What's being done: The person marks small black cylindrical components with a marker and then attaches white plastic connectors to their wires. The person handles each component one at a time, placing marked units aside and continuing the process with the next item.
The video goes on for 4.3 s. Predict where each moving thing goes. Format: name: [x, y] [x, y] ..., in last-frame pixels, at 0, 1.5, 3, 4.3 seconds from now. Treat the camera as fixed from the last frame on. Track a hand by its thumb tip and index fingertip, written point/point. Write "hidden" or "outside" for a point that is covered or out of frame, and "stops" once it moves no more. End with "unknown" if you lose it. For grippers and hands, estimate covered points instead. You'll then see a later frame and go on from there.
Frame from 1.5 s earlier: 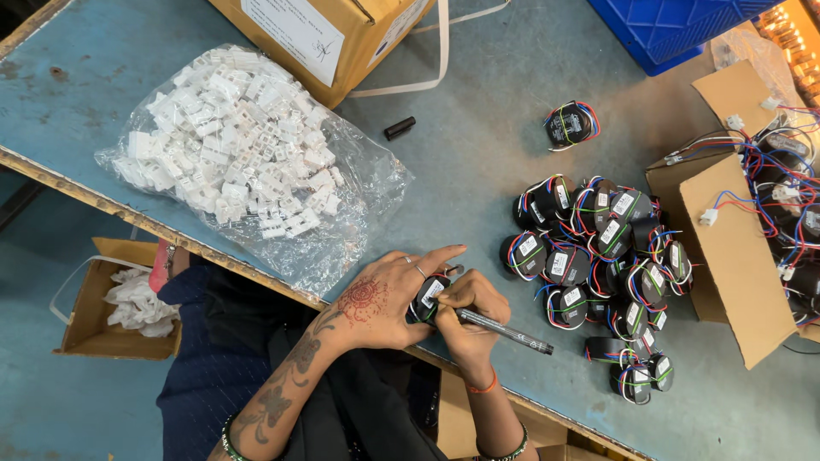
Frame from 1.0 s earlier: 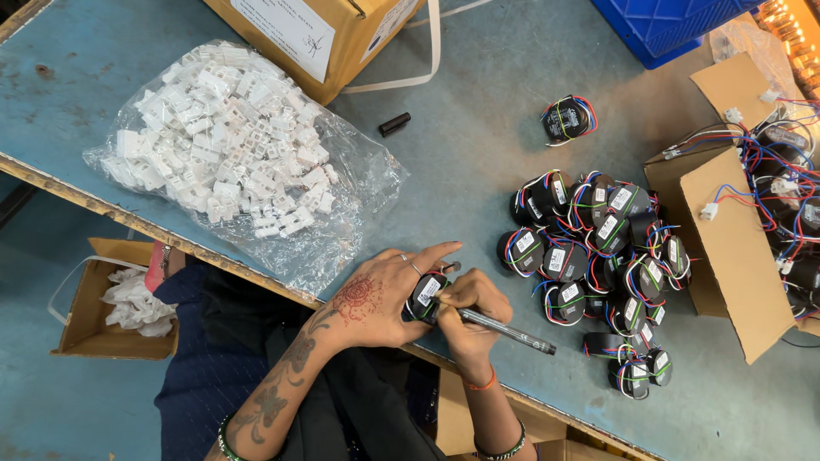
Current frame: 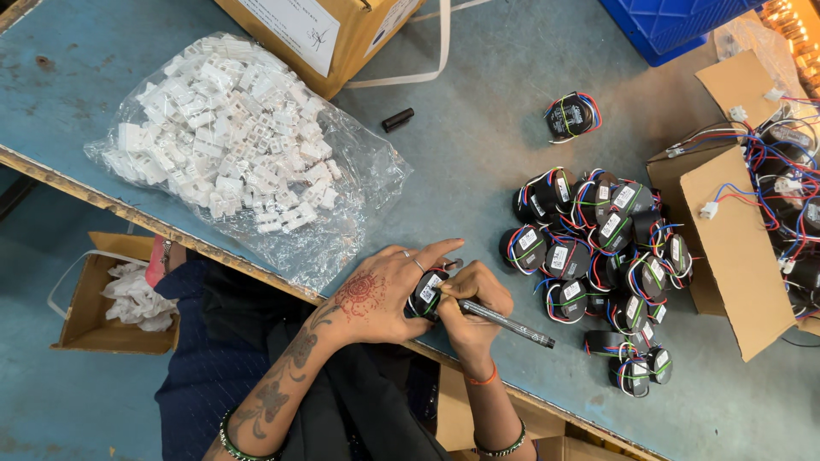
black marker pen: [502, 321] [501, 316] [572, 376] [520, 379]
black cylindrical component with wires: [428, 293] [429, 293] [443, 295] [572, 250]
black cylindrical component with wires: [570, 117] [570, 117] [570, 117] [536, 118]
left hand: [425, 325]/[460, 237] [424, 321]/[459, 235] [428, 326]/[444, 238] [524, 111]/[561, 96]
right hand: [450, 294]/[457, 297] [449, 289]/[456, 291] [557, 324]/[556, 328] [514, 324]/[518, 324]

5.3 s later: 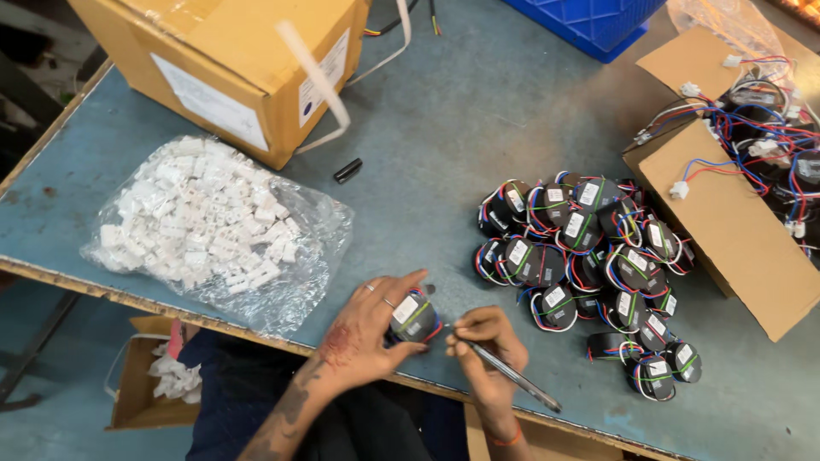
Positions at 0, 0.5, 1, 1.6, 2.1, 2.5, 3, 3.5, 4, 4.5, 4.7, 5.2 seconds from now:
black marker pen: [506, 370] [490, 348] [494, 349] [497, 351] [503, 349] [499, 352] [500, 350] [505, 349] [505, 347] [558, 368] [578, 385] [544, 396]
black cylindrical component with wires: [413, 318] [416, 327] [419, 328] [419, 328] [417, 336] [418, 338] [418, 338] [420, 336] [422, 334] [422, 331] [420, 329] [447, 254]
left hand: [424, 353]/[422, 269] [431, 346]/[430, 297] [435, 348]/[434, 295] [435, 350]/[433, 297] [436, 361]/[439, 310] [436, 363]/[439, 310] [439, 360]/[439, 310] [439, 358]/[441, 310] [440, 359]/[441, 301] [436, 365]/[435, 282] [430, 361]/[427, 280] [446, 284]/[445, 216]
right hand: [461, 339]/[463, 335] [432, 333]/[438, 333] [438, 332]/[445, 332] [440, 332]/[449, 335] [445, 332]/[454, 333] [442, 335]/[453, 336] [444, 331]/[452, 332] [447, 327]/[456, 330] [447, 325]/[459, 329] [511, 336]/[517, 342] [539, 338]/[542, 344] [517, 343]/[523, 349]

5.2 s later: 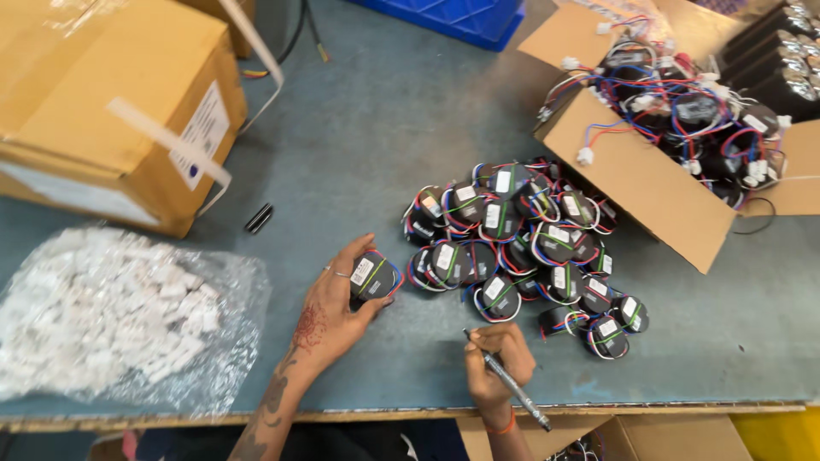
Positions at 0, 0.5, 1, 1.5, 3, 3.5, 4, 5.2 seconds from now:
black marker pen: [509, 383] [499, 390] [504, 385] [459, 371] [463, 365] [448, 358] [424, 352] [305, 196]
black marker cap: [259, 218] [283, 245] [305, 270] [375, 350] [373, 348] [368, 341] [369, 368] [310, 227]
black cylindrical component with wires: [372, 277] [386, 259] stops
left hand: [389, 302]/[369, 236] [268, 267]/[257, 213] [305, 280]/[305, 260] [373, 356]/[377, 336] [372, 355]/[373, 339] [375, 344]/[375, 328] [387, 375]/[379, 313] [386, 282]/[382, 238]
right hand: [474, 339]/[480, 343] [456, 350]/[460, 347] [458, 343]/[461, 343] [418, 359]/[418, 348] [432, 357]/[428, 350] [429, 352]/[427, 343] [403, 365]/[403, 360] [418, 329]/[421, 323]

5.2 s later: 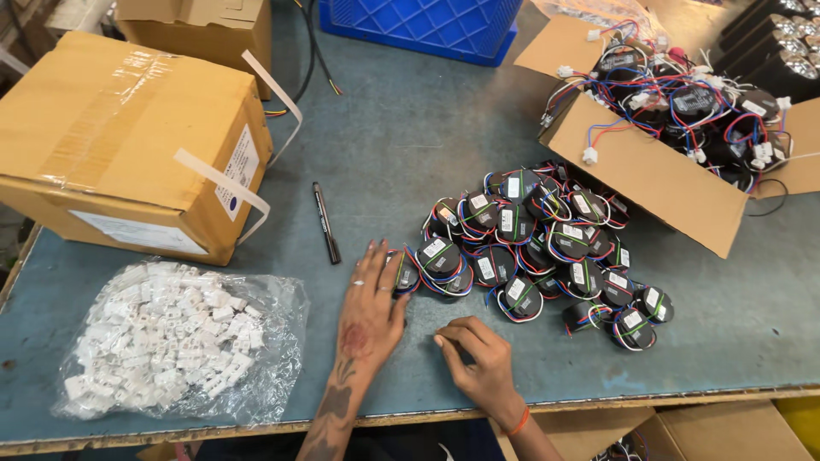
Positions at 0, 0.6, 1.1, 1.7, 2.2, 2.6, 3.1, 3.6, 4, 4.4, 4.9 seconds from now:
black cylindrical component with wires: [400, 271] [381, 288] [381, 288] [381, 288] [381, 288] [378, 293] [370, 322] [376, 346] hidden hidden hidden
white plastic connector: hidden hidden hidden hidden [463, 293] [466, 312] [456, 332] [447, 343] [452, 340] [462, 328] [410, 333]
white plastic connector: hidden hidden hidden hidden [461, 283] [469, 303] [451, 323] [433, 326] [438, 317] [434, 309] [410, 305]
left hand: [404, 296]/[397, 254] [304, 362]/[288, 348] [246, 353]/[243, 349] [261, 368]/[249, 354] [360, 339]/[372, 316] [375, 310]/[407, 268] [380, 334]/[392, 317] [392, 323]/[396, 314] [403, 328]/[408, 310] [402, 329]/[402, 323] [385, 316]/[387, 309]
right hand: [439, 339]/[441, 334] [426, 342]/[426, 338] [284, 356]/[268, 327] [288, 351]/[280, 324] [476, 280]/[453, 278] [480, 293]/[458, 299] [432, 321]/[426, 324] [438, 318]/[421, 311] [443, 311]/[430, 310] [435, 317]/[430, 305] [429, 321]/[423, 307]

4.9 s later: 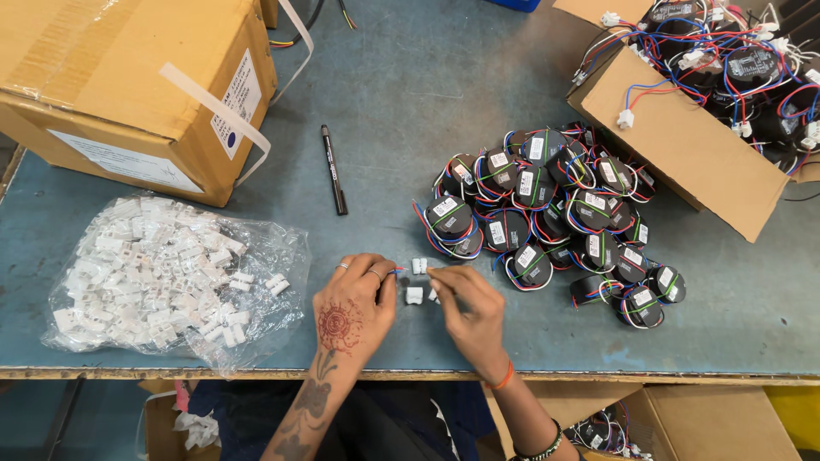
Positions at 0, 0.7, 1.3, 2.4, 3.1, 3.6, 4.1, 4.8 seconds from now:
white plastic connector: [414, 295] [416, 296] [429, 299] [432, 289] [433, 285] [431, 288] [430, 299] [431, 292]
left hand: [390, 275]/[393, 268] [388, 299]/[397, 285] [387, 303]/[396, 288] [399, 289]/[402, 286] [402, 294]/[408, 285] [397, 309]/[410, 295] [398, 307]/[407, 297] [401, 303]/[399, 293]
right hand: [435, 284]/[430, 270] [413, 304]/[415, 285] [428, 306]/[425, 292] [432, 294]/[429, 278] [431, 295]/[430, 276] [426, 298]/[425, 280] [427, 308]/[423, 294] [430, 299]/[429, 283]

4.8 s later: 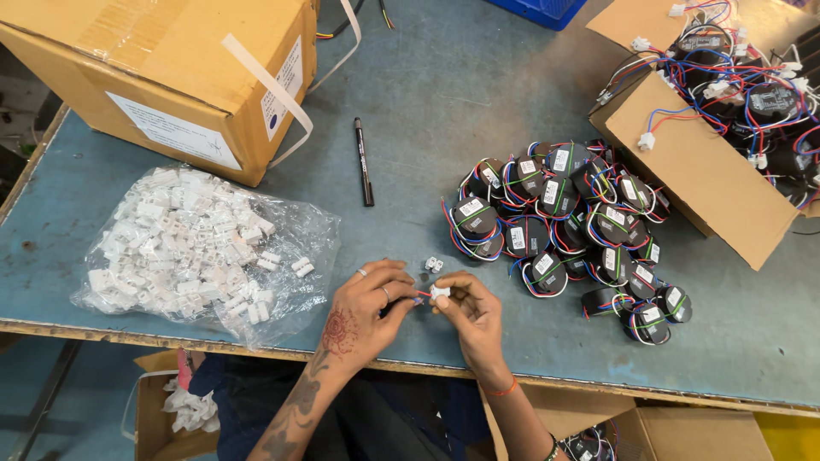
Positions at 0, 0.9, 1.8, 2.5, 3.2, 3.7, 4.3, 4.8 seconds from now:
black marker pen: [364, 161] [364, 161] [364, 161] [364, 161] [364, 161] [364, 161] [364, 161] [347, 155]
black cylindrical component with wires: [474, 216] [474, 216] [474, 216] [474, 216] [474, 216] [448, 216] [406, 261] [374, 296]
black cylindrical component with wires: hidden hidden [383, 289] [383, 289] [395, 305] [390, 260] [384, 203] [384, 203]
white plastic connector: [441, 293] [442, 295] [449, 292] [447, 292] [440, 307] [425, 195] stops
white plastic connector: hidden hidden hidden hidden [443, 286] [436, 288] [456, 296] [460, 290]
left hand: [413, 301]/[412, 291] [416, 279]/[414, 273] [424, 307]/[428, 288] [423, 310]/[427, 294] [410, 308]/[404, 260] [431, 229]/[423, 192] [408, 278]/[420, 249] [369, 171]/[362, 158]
right hand: [439, 300]/[439, 285] [442, 302]/[439, 287] [447, 296]/[445, 283] [441, 298]/[439, 290] [461, 283]/[464, 265] [424, 296]/[439, 275] [448, 294]/[446, 282] [451, 287]/[447, 278]

